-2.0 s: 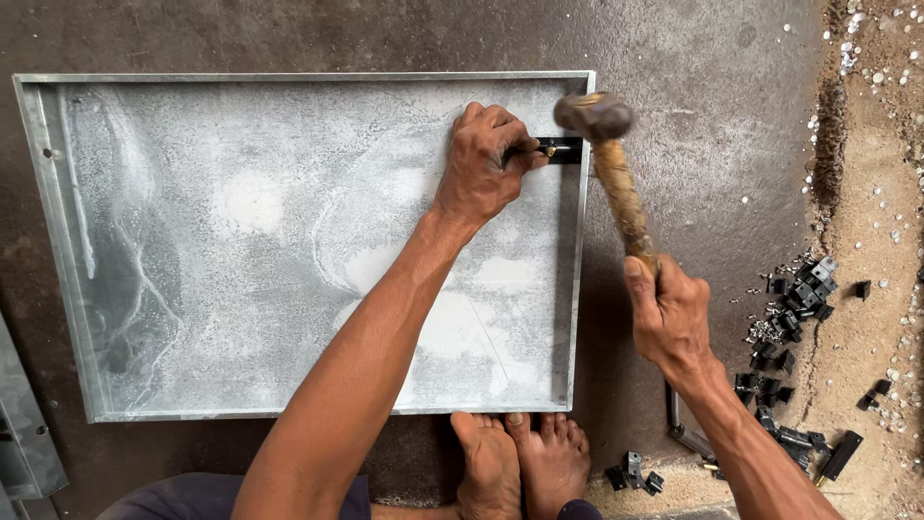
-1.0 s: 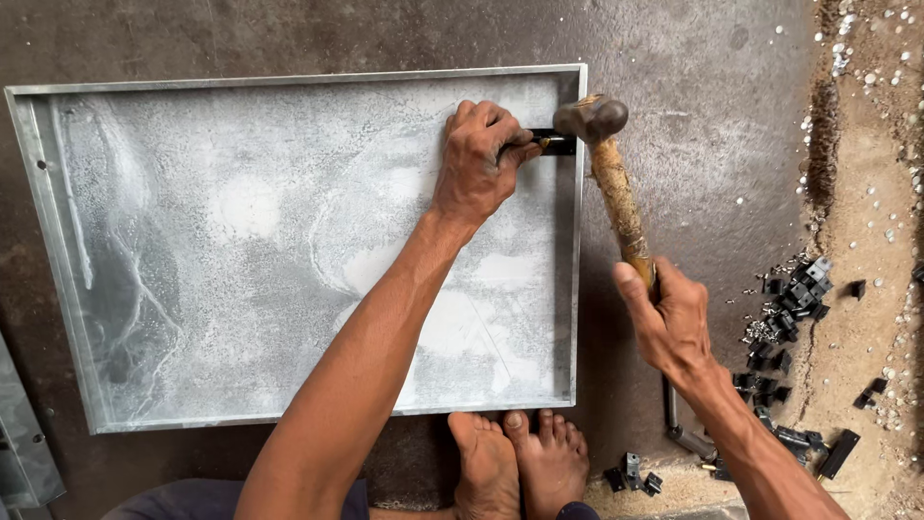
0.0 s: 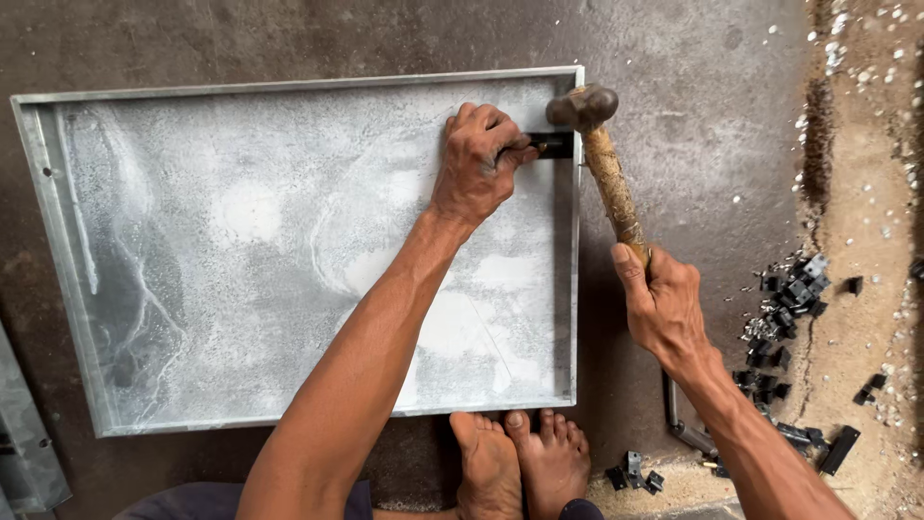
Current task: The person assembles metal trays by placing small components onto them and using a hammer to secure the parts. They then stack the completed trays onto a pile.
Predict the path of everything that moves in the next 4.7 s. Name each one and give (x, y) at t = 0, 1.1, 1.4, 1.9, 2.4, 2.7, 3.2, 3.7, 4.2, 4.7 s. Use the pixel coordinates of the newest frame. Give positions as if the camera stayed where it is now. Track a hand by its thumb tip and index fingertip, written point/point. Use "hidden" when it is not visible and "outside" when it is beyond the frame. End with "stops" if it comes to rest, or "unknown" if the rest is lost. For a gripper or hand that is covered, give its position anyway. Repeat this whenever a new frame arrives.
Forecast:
wooden-handled ball-peen hammer: (609, 181) (804, 280) (698, 286) (747, 231) (777, 164) (735, 200) (811, 296) (721, 282) outside outside
black latch with brass bolt: (550, 144) (588, 136) stops
thin steel punch: (670, 399) (598, 161) (549, 70) (583, 82) (584, 95) (573, 88) (761, 319) stops
thick dark steel cylinder: (694, 439) (694, 439) (694, 439) (694, 439) (694, 439) (694, 439) (663, 323) (607, 118) (601, 121) (595, 111)
left hand: (538, 151)/(528, 149) (605, 170)/(610, 158) (574, 85)/(572, 79) (586, 103)/(581, 99) (576, 112)/(586, 100) (593, 94)/(596, 74) (701, 440)/(709, 428) (591, 107)/(608, 73) (579, 110)/(595, 83) (579, 102)/(589, 70)
right hand: (624, 249)/(640, 281) (786, 358)/(771, 397) (710, 365)/(712, 400) (764, 324)/(731, 342) (754, 279)/(734, 300) (748, 288)/(734, 331) (801, 368)/(776, 408) (732, 358)/(715, 394) (786, 348)/(737, 341) (683, 295)/(669, 304)

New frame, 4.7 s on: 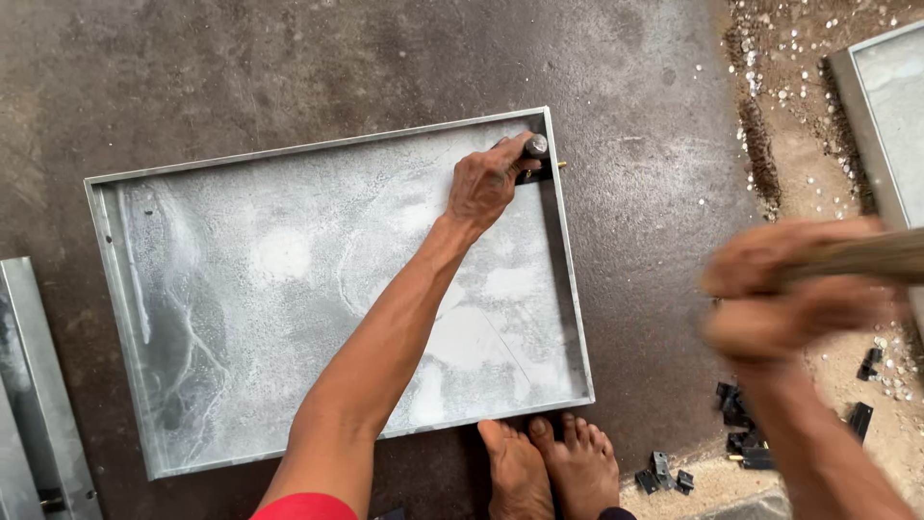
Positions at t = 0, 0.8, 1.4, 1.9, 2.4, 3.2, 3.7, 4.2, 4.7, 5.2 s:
shallow galvanized metal tray: (346, 289) (346, 289) (345, 304) (307, 329) (368, 291) (344, 288) (350, 287) stops
wooden-handled ball-peen hammer: (873, 257) (683, 375) (683, 375) (683, 375) (674, 350) (593, 241) (594, 239) (587, 245) (598, 233) (566, 231)
black latch with brass bolt: (534, 172) (585, 165) (529, 254) (529, 254) (529, 254) (464, 155) (468, 136) (474, 144) (472, 149) (481, 155)
thick dark steel cylinder: (534, 147) (718, 99) stops
left hand: (533, 158)/(536, 134) (521, 181)/(514, 165) (448, 449)/(424, 431) (389, 381)/(363, 394) (468, 418)/(452, 422) (500, 157)/(469, 88) (498, 173)/(465, 126) (500, 167)/(464, 119) (502, 170)/(468, 127) (503, 167)/(473, 96)
right hand: (640, 286)/(636, 302) (752, 255)/(759, 245) (692, 364)/(690, 360) (538, 296)/(548, 264) (686, 412)/(722, 394) (612, 317)/(614, 338) (617, 312)/(617, 346) (609, 314)/(615, 347) (604, 307)/(604, 333) (604, 295)/(603, 329)

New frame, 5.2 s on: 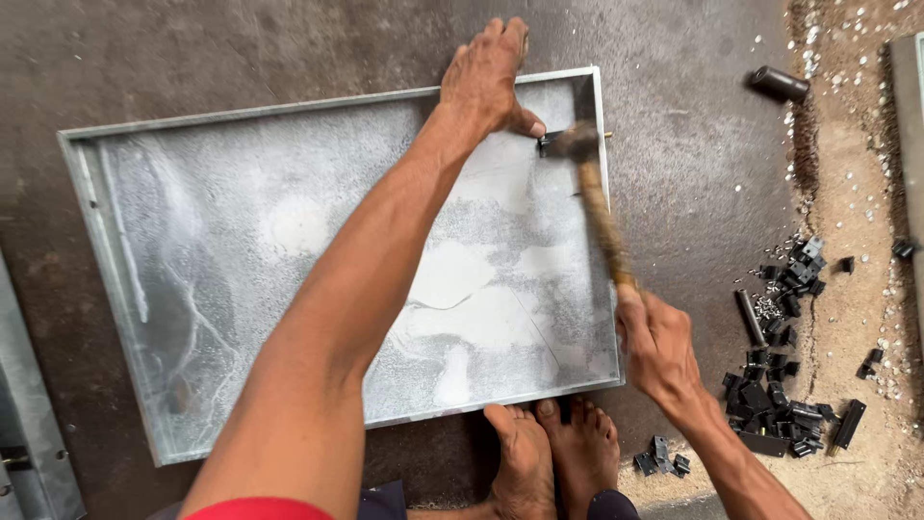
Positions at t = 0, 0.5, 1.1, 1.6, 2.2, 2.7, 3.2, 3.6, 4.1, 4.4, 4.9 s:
shallow galvanized metal tray: (361, 260) (368, 265) (351, 253) (386, 223) outside (257, 143) (230, 131) stops
wooden-handled ball-peen hammer: (601, 217) (640, 225) (704, 266) (660, 257) stops
black latch with brass bolt: (557, 143) (567, 152) (581, 129) (59, 317) stops
black latch with brass bolt: hidden hidden hidden hidden hidden hidden (650, 329) (447, 201) (459, 210) (455, 210) (441, 241)
left hand: (537, 134)/(515, 45) (541, 137)/(521, 50) (580, 112)/(539, 93) (487, 377)/(460, 352) (459, 268)/(445, 227) (476, 300)/(457, 272) (621, 349)/(613, 291) (445, 220)/(436, 207) (434, 237)/(445, 198) (449, 224)/(451, 195) (433, 248)/(426, 240)
right hand: (639, 295)/(629, 327) (676, 302)/(659, 333) (716, 355)/(715, 378) (701, 348)/(715, 341) (619, 291)/(687, 256) (744, 349)/(735, 365) (700, 357)/(687, 342) (714, 270)/(714, 263) (665, 266)/(660, 257) (527, 232)/(523, 220) (506, 233)/(501, 220)

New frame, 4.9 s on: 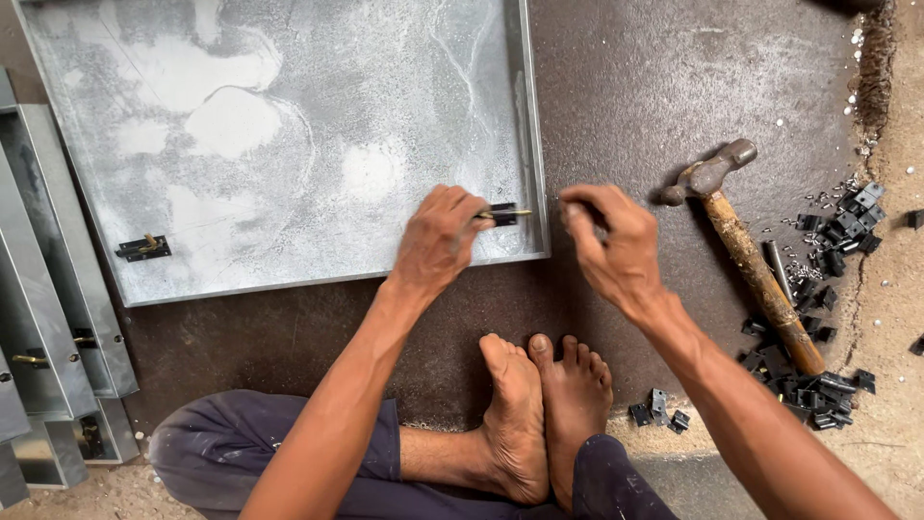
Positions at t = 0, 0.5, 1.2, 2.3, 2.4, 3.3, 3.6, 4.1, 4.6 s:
shallow galvanized metal tray: (296, 108) (316, 102) (323, 131) stops
wooden-handled ball-peen hammer: (745, 253) (745, 253) (745, 253) (745, 253) (745, 253) (745, 253) (761, 233) (638, 235) (620, 218)
black latch with brass bolt: (498, 215) (488, 218) (495, 215) (531, 201) (533, 198) (549, 187) stops
left hand: (490, 222)/(483, 214) (478, 226)/(480, 215) (483, 226)/(483, 219) (521, 213)/(520, 198) (519, 210)/(517, 196) (544, 187)/(527, 185) (550, 203)/(528, 186) (544, 187)/(531, 186) (541, 188)/(532, 179)
right hand: (565, 208)/(561, 194) (518, 187)/(510, 178) (556, 183)/(542, 179) (586, 189)/(583, 171) (581, 186)/(584, 163) (680, 247)/(726, 223) (784, 310)/(824, 313) (648, 314)/(644, 338) (647, 300)/(649, 331)

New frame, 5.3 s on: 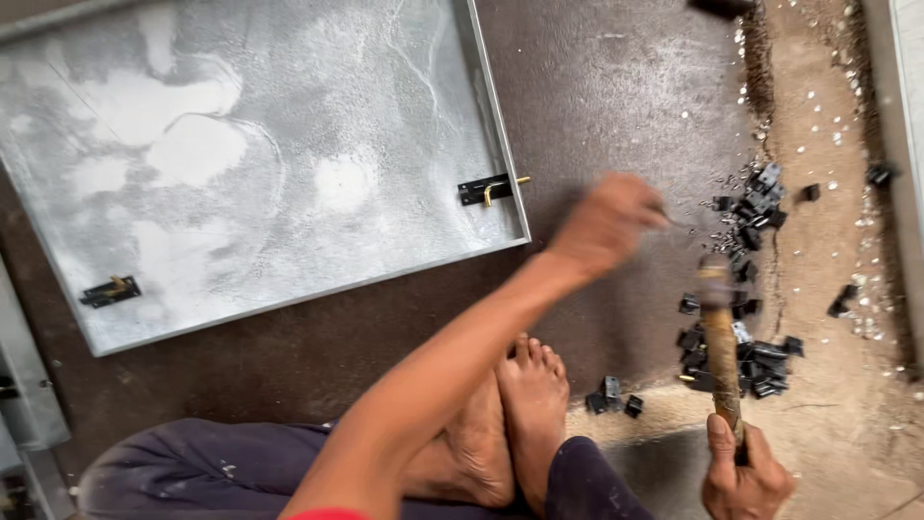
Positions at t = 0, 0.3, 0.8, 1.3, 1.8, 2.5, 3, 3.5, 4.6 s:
wooden-handled ball-peen hammer: (720, 350) (650, 310) (641, 308) (643, 301) (748, 212) (644, 270) (646, 288) (628, 260) (616, 264)
thin steel punch: (664, 217) (446, 141) (474, 139) (491, 147) (503, 153) (532, 159) (595, 359) stops
thick dark steel cylinder: (720, 6) (720, 6) (720, 6) (720, 6) (720, 6) (720, 6) (607, 79) (496, 152) (491, 137)
left hand: (647, 210)/(656, 207) (465, 144)/(468, 130) (481, 151)/(484, 135) (491, 158)/(495, 140) (494, 165)/(500, 144) (521, 174)/(530, 159) (702, 19)/outside (493, 158)/(503, 129) (492, 162)/(505, 148)
right hand: (716, 417)/(716, 426) (651, 339)/(667, 320) (505, 197)/(515, 187) (646, 343)/(685, 316) (656, 306)/(646, 323) (653, 330)/(658, 358) (654, 343)/(649, 368) (644, 321)/(633, 343) (636, 329)/(642, 356)

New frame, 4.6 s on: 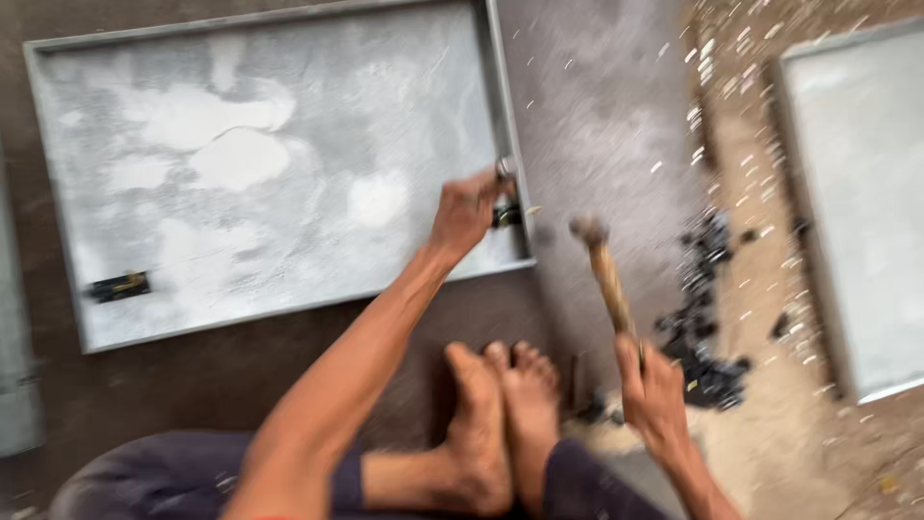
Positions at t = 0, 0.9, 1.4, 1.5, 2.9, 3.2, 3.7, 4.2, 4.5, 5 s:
shallow galvanized metal tray: (289, 162) (289, 162) (299, 154) (311, 166) (309, 169) (311, 164) (321, 163) stops
wooden-handled ball-peen hammer: (608, 286) (650, 309) (640, 327) (638, 331) (585, 259) (563, 260) (617, 244) (741, 223) (605, 241) (604, 319)
black latch with brass bolt: (505, 215) (505, 215) (505, 215) (505, 215) (505, 215) (505, 215) (522, 196) (528, 188) (534, 188) (538, 191)
thick dark steel cylinder: (504, 173) (603, 295) (554, 259) (580, 296) (580, 296) (580, 296) hidden hidden hidden hidden
left hand: (505, 193)/(516, 183) (501, 287)/(474, 245) (494, 240)/(477, 234) (489, 261)/(479, 250) (493, 264)/(487, 256) (495, 255)/(486, 246) (503, 192)/(485, 180) (486, 180)/(486, 172) (492, 175)/(490, 168) (515, 192)/(498, 170)
right hand: (627, 344)/(632, 371) (650, 268)/(647, 261) (540, 261)/(549, 226) (610, 332)/(634, 295) (604, 325)/(601, 355) (594, 318)/(595, 350) (629, 323)/(617, 356) (658, 301)/(639, 326) (618, 318)/(614, 342) (628, 367)/(629, 375)

